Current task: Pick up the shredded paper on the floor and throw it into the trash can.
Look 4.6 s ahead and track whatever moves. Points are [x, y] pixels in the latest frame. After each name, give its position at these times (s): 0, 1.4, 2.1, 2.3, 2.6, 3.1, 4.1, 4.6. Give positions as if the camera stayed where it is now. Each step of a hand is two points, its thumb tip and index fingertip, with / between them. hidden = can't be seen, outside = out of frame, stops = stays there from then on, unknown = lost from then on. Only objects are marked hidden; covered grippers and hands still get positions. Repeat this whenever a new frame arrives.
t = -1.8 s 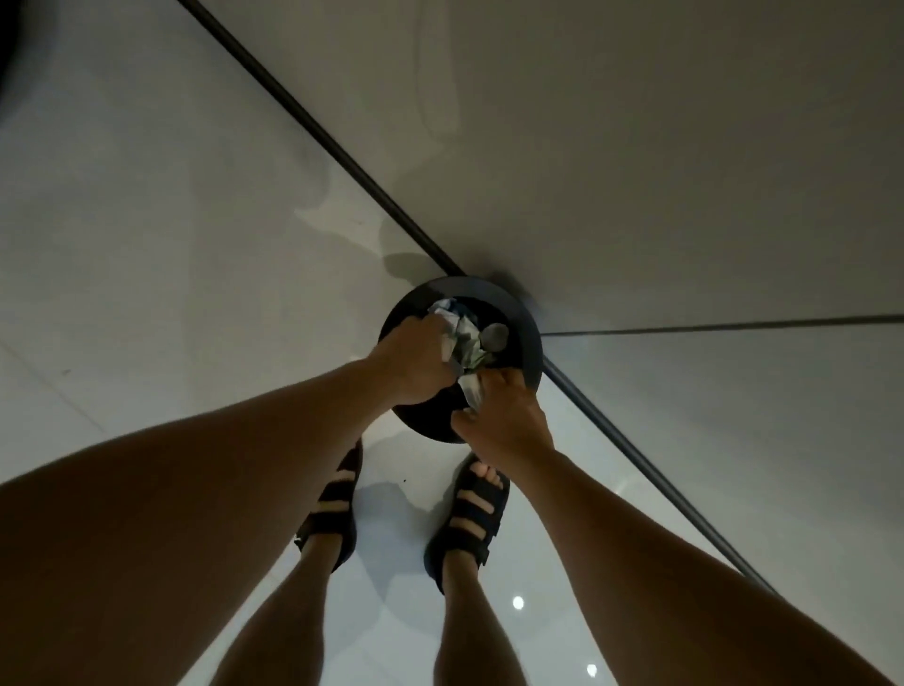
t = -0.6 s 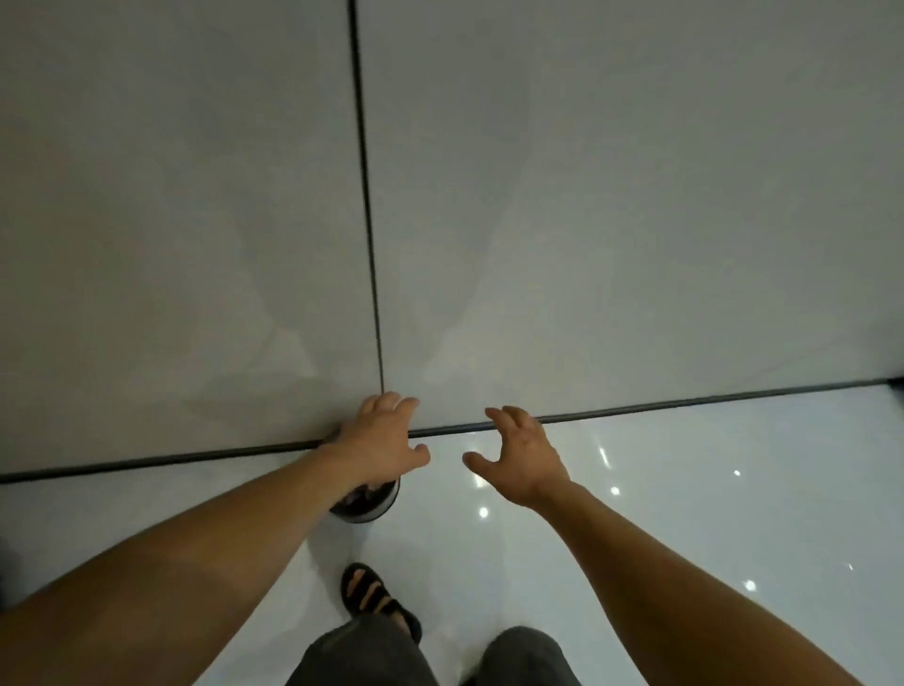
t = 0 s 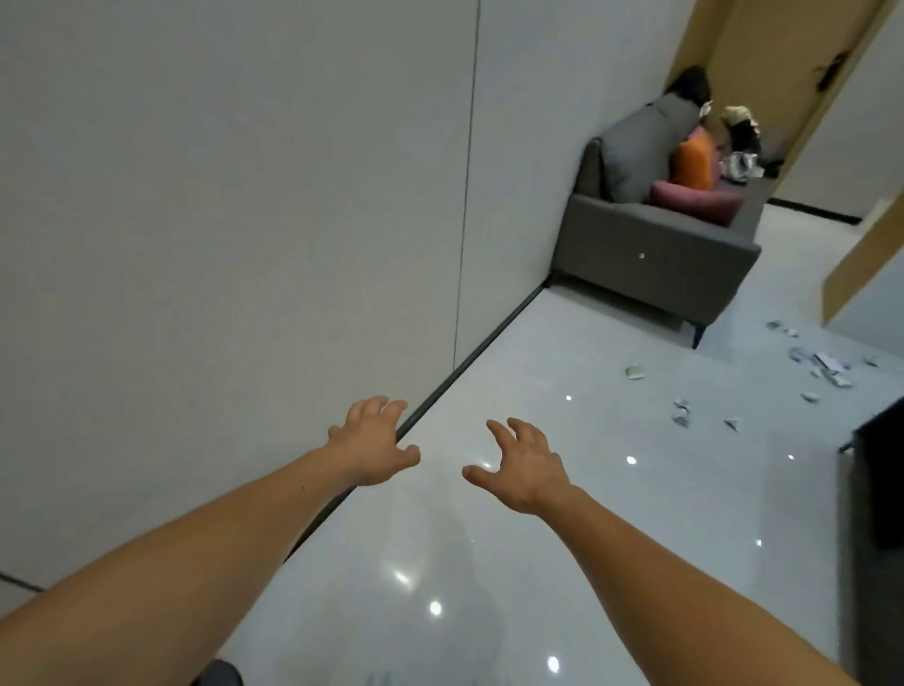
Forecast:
crushed blue and white paper cup: [681, 420] [681, 420] [681, 420] [681, 420] [681, 420] [681, 420] [677, 397] [652, 410]
left hand: [417, 447]/[402, 397] [756, 308]/[748, 285] [775, 264]/[761, 253] [772, 255]/[757, 246] [758, 261]/[736, 256] [706, 348]/[686, 347] [686, 388]/[683, 392] [663, 404]/[657, 405]
right hand: [466, 465]/[492, 416] [781, 341]/[812, 332] [801, 286]/[817, 280] [794, 274]/[806, 269] [775, 279]/[778, 276] [721, 365]/[718, 361] [679, 393]/[675, 381] [687, 412]/[677, 405]

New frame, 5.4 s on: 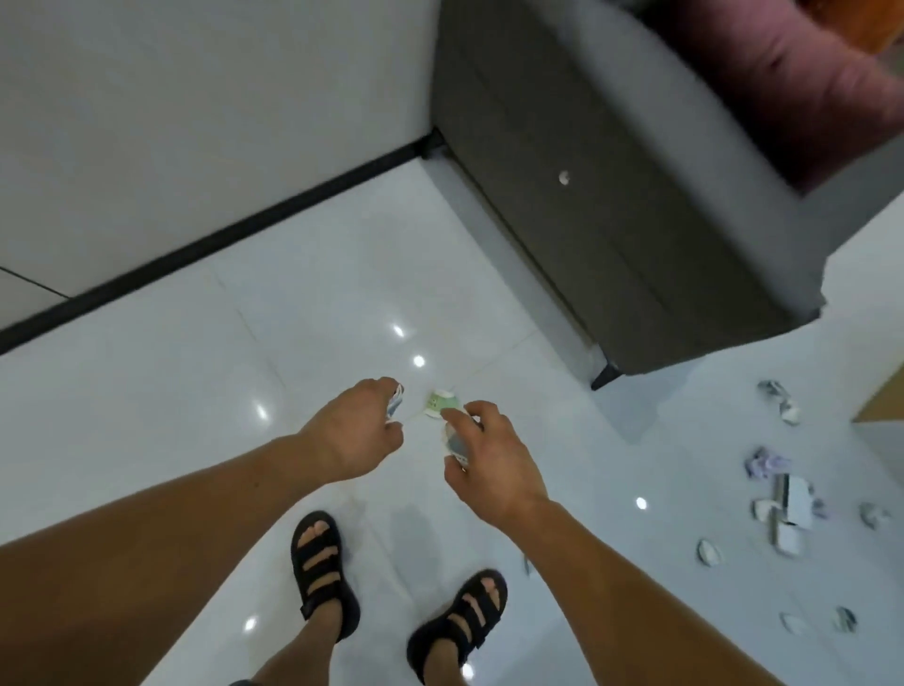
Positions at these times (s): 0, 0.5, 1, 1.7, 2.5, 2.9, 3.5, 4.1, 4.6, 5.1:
crushed blue and white paper cup: [394, 402] outside hidden hidden hidden hidden hidden hidden outside hidden
crushed blue and white paper cup: [458, 443] [269, 428] hidden hidden hidden hidden hidden hidden outside hidden
left hand: [396, 419]/[393, 405] outside unknown
right hand: [447, 453]/[445, 407] [265, 476]/[208, 321] unknown

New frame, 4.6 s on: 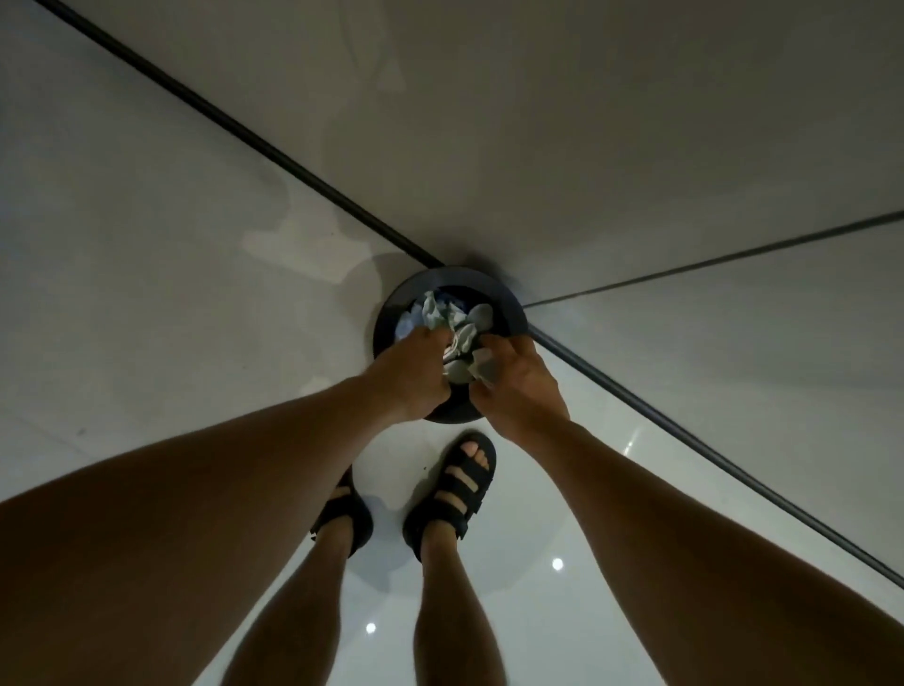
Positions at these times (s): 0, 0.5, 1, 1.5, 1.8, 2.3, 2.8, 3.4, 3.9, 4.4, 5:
left hand: [438, 375]/[444, 343] [431, 391]/[418, 323] [554, 451]/[536, 226] unknown
right hand: [477, 375]/[481, 338] [470, 400]/[480, 349] [614, 519]/[698, 388] unknown

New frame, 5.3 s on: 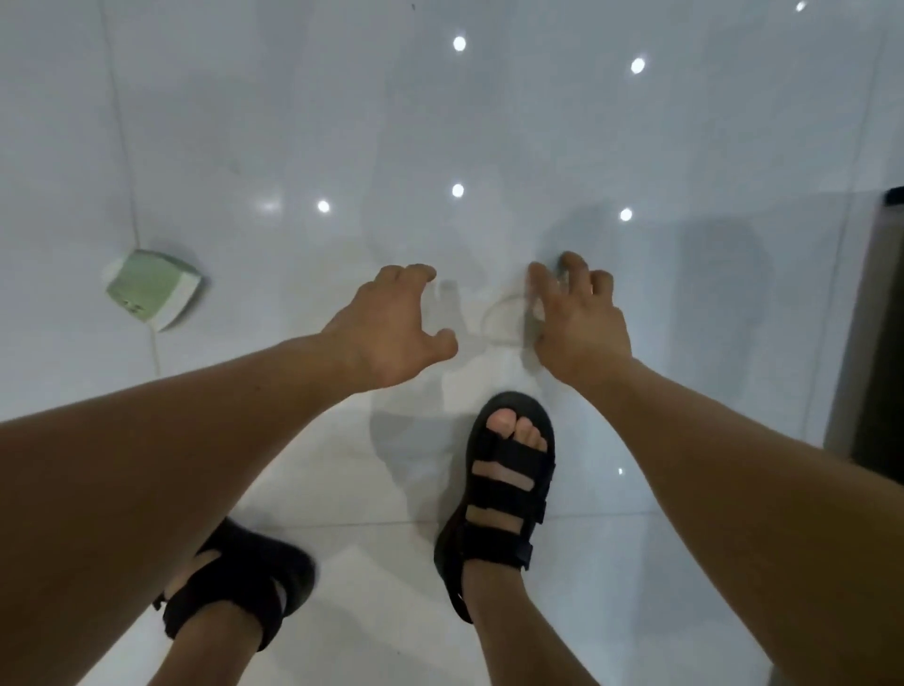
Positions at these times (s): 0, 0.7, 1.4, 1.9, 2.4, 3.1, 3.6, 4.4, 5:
crushed blue and white paper cup: [538, 308] [257, 297] [83, 385] hidden hidden hidden hidden hidden hidden
flattened green paper cup: [153, 289] [153, 289] [194, 349] hidden hidden hidden hidden hidden hidden
left hand: [455, 330]/[429, 262] [214, 317]/[223, 279] [10, 410]/outside unknown
right hand: [544, 328]/[541, 272] [169, 382]/[175, 219] [204, 367]/[175, 311] unknown

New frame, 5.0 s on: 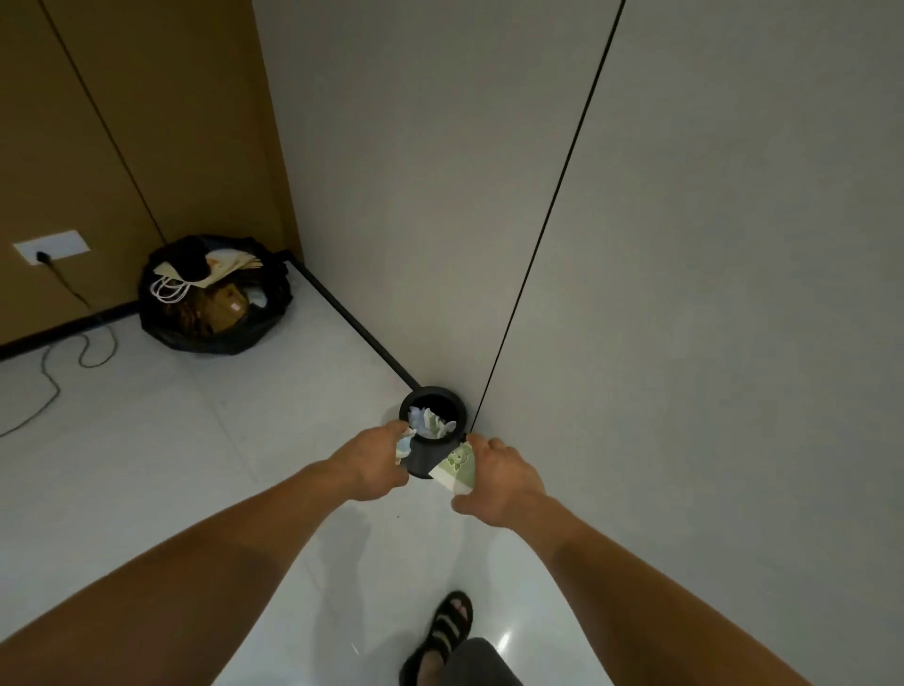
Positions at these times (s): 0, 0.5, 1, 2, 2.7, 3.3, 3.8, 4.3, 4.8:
crushed blue and white paper cup: [404, 446] [410, 337] [413, 348] hidden hidden hidden hidden hidden hidden
flattened green paper cup: [455, 468] [449, 352] [437, 365] hidden hidden hidden hidden hidden hidden
left hand: [405, 470]/[405, 422] [413, 349]/[409, 323] [410, 353]/[418, 343] [419, 411]/[423, 398] [434, 334]/[442, 318] [513, 393]/[548, 375] outside unknown
right hand: [451, 501]/[469, 434] [445, 368]/[462, 335] [426, 370]/[450, 356] [428, 424]/[443, 413] [449, 352]/[481, 341] [509, 442]/[569, 462] outside unknown

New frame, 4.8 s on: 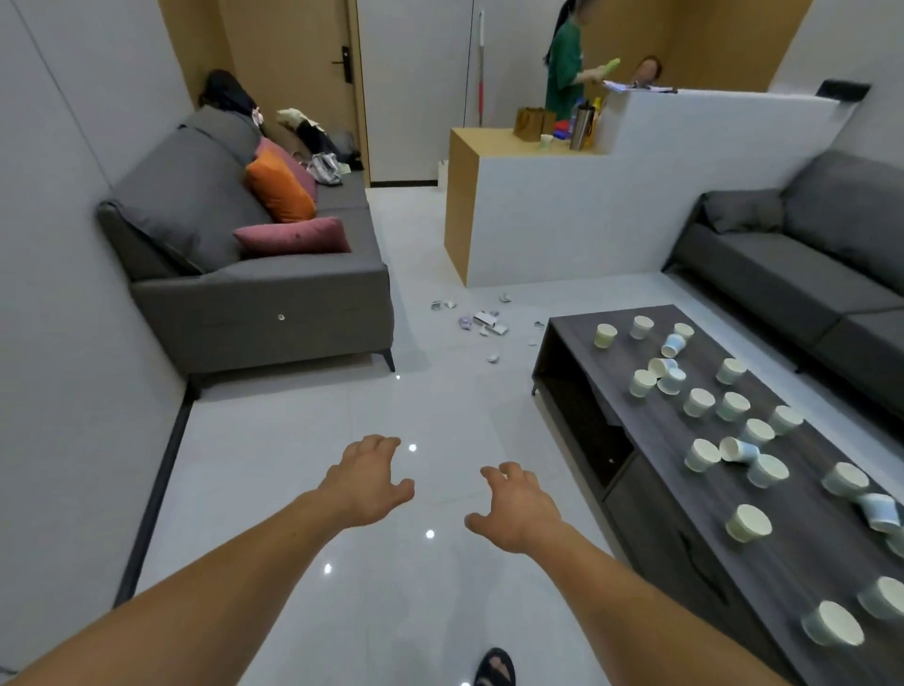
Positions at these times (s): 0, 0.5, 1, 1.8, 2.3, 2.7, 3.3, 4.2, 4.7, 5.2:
crumpled blue and white paper cup: [493, 358] [493, 358] [493, 358] [493, 358] [493, 358] [493, 358] [484, 349] [460, 336] [442, 270] [431, 222]
crumpled white tissue: [483, 332] [483, 332] [483, 332] [483, 332] [483, 332] [483, 332] [483, 332] [482, 335] [455, 271] [449, 223]
left hand: [412, 477]/[395, 432] [466, 346]/[450, 325] [471, 262]/[461, 250] [497, 225]/[487, 221] [487, 242]/[479, 245] [480, 310]/[471, 313] [484, 341]/[476, 346] [464, 337]/[461, 336] [446, 270]/[439, 268] [438, 222]/[427, 222]
right hand: [467, 513]/[486, 462] [504, 374]/[515, 349] [497, 284]/[511, 268] [520, 242]/[526, 236] [503, 258]/[508, 257] [494, 327]/[496, 324] [484, 351]/[484, 345] [484, 334]/[481, 333] [456, 272]/[452, 270] [450, 222]/[442, 223]

